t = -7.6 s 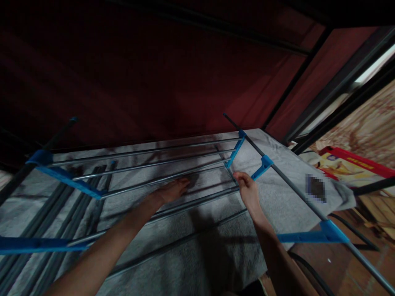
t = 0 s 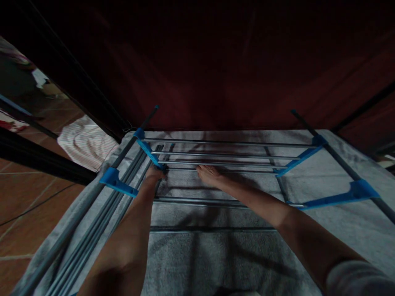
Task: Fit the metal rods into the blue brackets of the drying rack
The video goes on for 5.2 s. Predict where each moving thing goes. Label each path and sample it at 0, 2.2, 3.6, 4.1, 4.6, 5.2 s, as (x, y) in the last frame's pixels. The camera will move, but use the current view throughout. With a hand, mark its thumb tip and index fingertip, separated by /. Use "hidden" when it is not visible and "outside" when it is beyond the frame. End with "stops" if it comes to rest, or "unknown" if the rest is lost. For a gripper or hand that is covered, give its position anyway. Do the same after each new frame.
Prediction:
drying rack frame with blue brackets: (222, 191) (227, 196) (228, 197) (226, 194) (223, 192) (227, 194)
right hand: (200, 174)/(197, 173) (200, 176)/(199, 177) (200, 176)/(199, 177) (232, 183)/(229, 184) (287, 176)/(282, 176) (226, 177)/(222, 172)

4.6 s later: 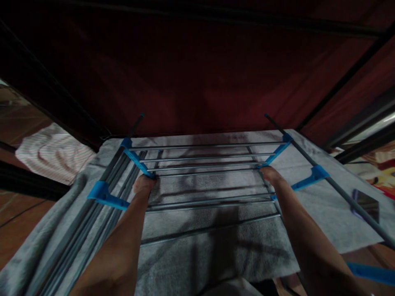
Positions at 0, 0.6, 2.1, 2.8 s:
right hand: (261, 170)/(258, 171) (211, 177)/(207, 173) (207, 177)/(207, 179) (206, 177)/(207, 179)

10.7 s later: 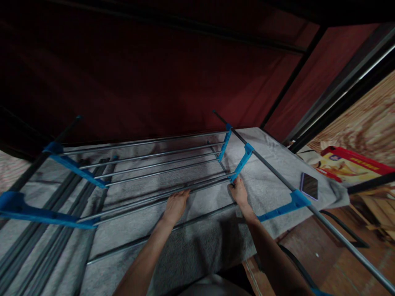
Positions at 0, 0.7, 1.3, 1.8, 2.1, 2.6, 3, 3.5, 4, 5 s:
left hand: (187, 197)/(191, 192) (185, 198)/(192, 192) (187, 197)/(192, 192) (189, 195)/(192, 194) (189, 199)/(189, 192) (179, 201)/(177, 201) stops

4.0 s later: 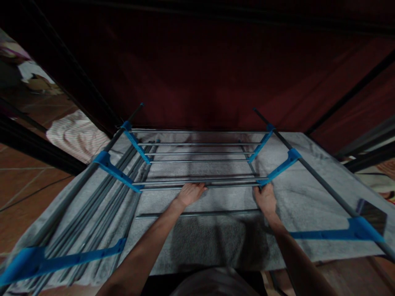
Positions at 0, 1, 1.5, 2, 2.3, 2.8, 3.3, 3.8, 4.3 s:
right hand: (257, 187)/(262, 186) (259, 190)/(264, 187) (229, 189)/(226, 187) (228, 188)/(227, 190) (229, 187)/(227, 189) (256, 202)/(249, 192) (263, 203)/(262, 192) (266, 193)/(266, 185) (268, 193)/(267, 186)

